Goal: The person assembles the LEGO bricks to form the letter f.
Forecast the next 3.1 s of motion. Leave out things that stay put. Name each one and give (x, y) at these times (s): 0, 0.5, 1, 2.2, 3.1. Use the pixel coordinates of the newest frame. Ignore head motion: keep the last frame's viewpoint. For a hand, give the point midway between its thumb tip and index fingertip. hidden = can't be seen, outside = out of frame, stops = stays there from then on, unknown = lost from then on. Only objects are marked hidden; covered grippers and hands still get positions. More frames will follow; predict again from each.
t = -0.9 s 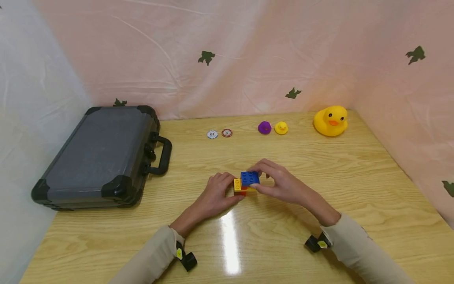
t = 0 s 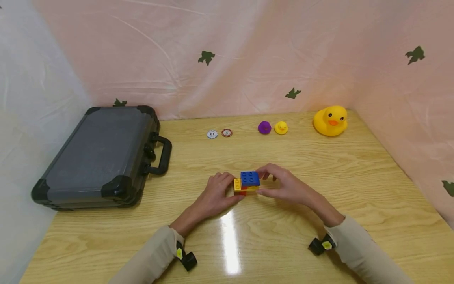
blue LEGO brick: (250, 179) (250, 179) (249, 178) (243, 156) hidden
red and yellow LEGO assembly: (241, 189) (241, 189) (242, 189) (239, 170) hidden
left hand: (241, 191) (240, 189) (236, 186) (232, 169) unknown
right hand: (258, 183) (257, 186) (257, 185) (250, 168) unknown

